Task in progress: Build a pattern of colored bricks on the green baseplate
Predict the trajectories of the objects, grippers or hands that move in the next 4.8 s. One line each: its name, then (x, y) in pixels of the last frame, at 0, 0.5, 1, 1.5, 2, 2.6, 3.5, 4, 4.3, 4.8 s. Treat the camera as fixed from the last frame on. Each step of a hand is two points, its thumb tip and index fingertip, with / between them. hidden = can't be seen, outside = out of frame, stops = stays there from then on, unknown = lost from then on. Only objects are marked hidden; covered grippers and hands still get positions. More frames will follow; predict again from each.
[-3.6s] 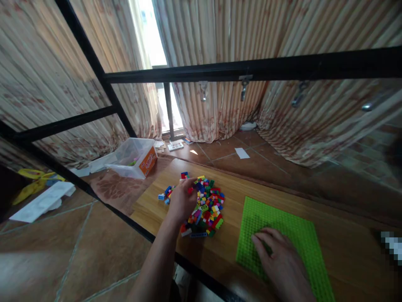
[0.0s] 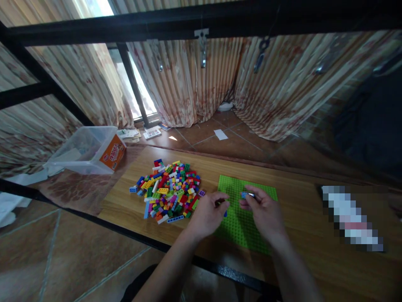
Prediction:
blue brick: (246, 195) (249, 200) (255, 201) (243, 198) (241, 200) (236, 196) stops
green baseplate: (248, 211) (248, 211) (248, 211) (253, 217) stops
left hand: (229, 203)/(233, 198) (233, 206)/(236, 201) (232, 208)/(237, 202) (235, 215)/(241, 216) (235, 216)/(240, 219) (228, 208)/(233, 206) stops
right hand: (245, 193)/(244, 188) (246, 203)/(243, 196) (253, 203)/(249, 199) (243, 199)/(240, 194) (244, 201)/(242, 198) (238, 197)/(235, 195) stops

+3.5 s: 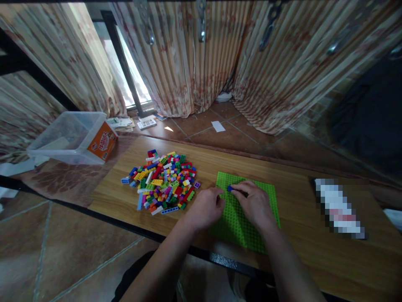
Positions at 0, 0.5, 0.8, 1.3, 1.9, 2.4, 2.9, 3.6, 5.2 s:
lime green brick: hidden hidden hidden hidden hidden hidden (173, 185) (173, 185) (243, 190)
left hand: (223, 201)/(228, 199) (223, 201)/(227, 199) (223, 201)/(227, 202) (222, 201)/(227, 201) (214, 182)/(220, 177) (159, 161)/(160, 157) (146, 162)/(149, 159) (159, 161)/(160, 158) unknown
right hand: (233, 189)/(229, 189) (233, 189)/(229, 188) (232, 189)/(230, 188) (232, 190)/(229, 188) (231, 197)/(226, 192) (196, 198)/(193, 192) (174, 195)/(175, 188) (179, 191)/(177, 181) (244, 191)/(240, 188)

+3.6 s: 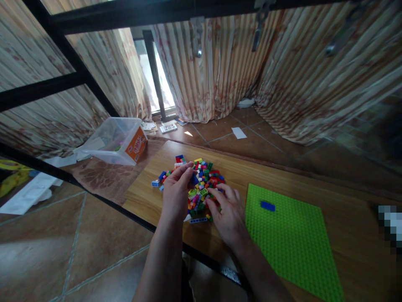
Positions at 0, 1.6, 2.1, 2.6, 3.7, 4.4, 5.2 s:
lime green brick: (203, 192) (282, 208) (281, 207) (278, 208) (275, 204) stops
right hand: (210, 199)/(207, 189) (284, 209)/(277, 204) (284, 213)/(280, 205) (277, 209)/(273, 205) (276, 209)/(272, 205) (276, 206)/(270, 200) (278, 205)/(273, 197)

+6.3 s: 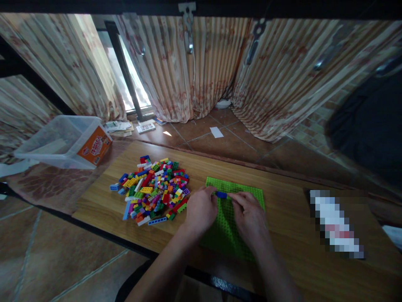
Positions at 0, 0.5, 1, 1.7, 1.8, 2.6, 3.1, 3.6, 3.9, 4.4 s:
left hand: (213, 196)/(218, 193) (217, 196)/(218, 197) (216, 194)/(219, 193) (217, 191)/(219, 191) (217, 191)/(218, 192) (222, 198)/(225, 202) (226, 200)/(225, 201) (227, 202)/(225, 203) (221, 182)/(224, 189) (218, 181)/(236, 188)
right hand: (235, 200)/(227, 195) (233, 202)/(224, 196) (233, 203)/(221, 195) (227, 195)/(222, 195) (227, 196)/(222, 196) (242, 203)/(232, 200) (241, 204)/(233, 202) (239, 204)/(232, 204) (246, 202)/(240, 198) (223, 211)/(223, 199)

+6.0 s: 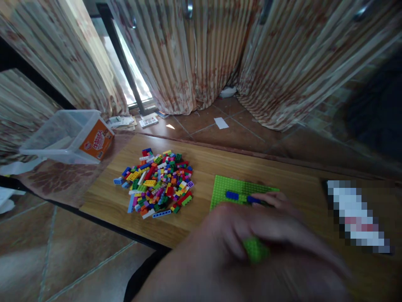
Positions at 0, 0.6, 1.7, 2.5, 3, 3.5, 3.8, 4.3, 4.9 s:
left hand: (254, 265)/(276, 268) (248, 196)/(251, 201) (237, 197)/(244, 190) (242, 202)/(251, 187) (241, 200)/(253, 189) (242, 200)/(252, 190) (240, 201)/(251, 191) (232, 196)/(239, 186) (225, 193)/(233, 194)
right hand: (256, 202)/(250, 198) (252, 201)/(244, 196) (270, 194)/(262, 191) (260, 200)/(255, 191) (260, 201)/(255, 190) (260, 202)/(254, 191) (259, 202)/(249, 192) (254, 202)/(243, 195) (248, 197)/(245, 191)

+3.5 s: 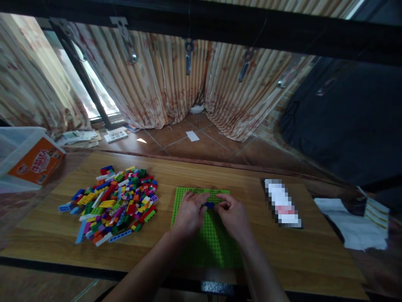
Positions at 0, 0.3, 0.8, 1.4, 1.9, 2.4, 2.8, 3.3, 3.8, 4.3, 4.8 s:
dark green brick: hidden hidden hidden hidden hidden hidden hidden hidden hidden (165, 195) (184, 207)
small lavender brick: hidden hidden hidden hidden hidden hidden hidden hidden hidden (170, 197) (188, 208)
left hand: (204, 207)/(211, 197) (202, 208)/(210, 198) (195, 205)/(200, 195) (188, 203)/(195, 203) (187, 203)/(194, 195) (201, 217)/(202, 206) (204, 218)/(202, 206) (163, 193)/(167, 184) (134, 182)/(137, 178) (168, 198)/(170, 187) (185, 213)/(189, 198)
right hand: (217, 206)/(214, 197) (217, 207)/(210, 199) (213, 208)/(204, 202) (208, 203)/(206, 198) (215, 201)/(211, 197) (209, 204)/(204, 205) (208, 204)/(205, 206) (208, 204)/(208, 205) (208, 202)/(207, 202) (205, 199)/(204, 199) (188, 210)/(186, 205)

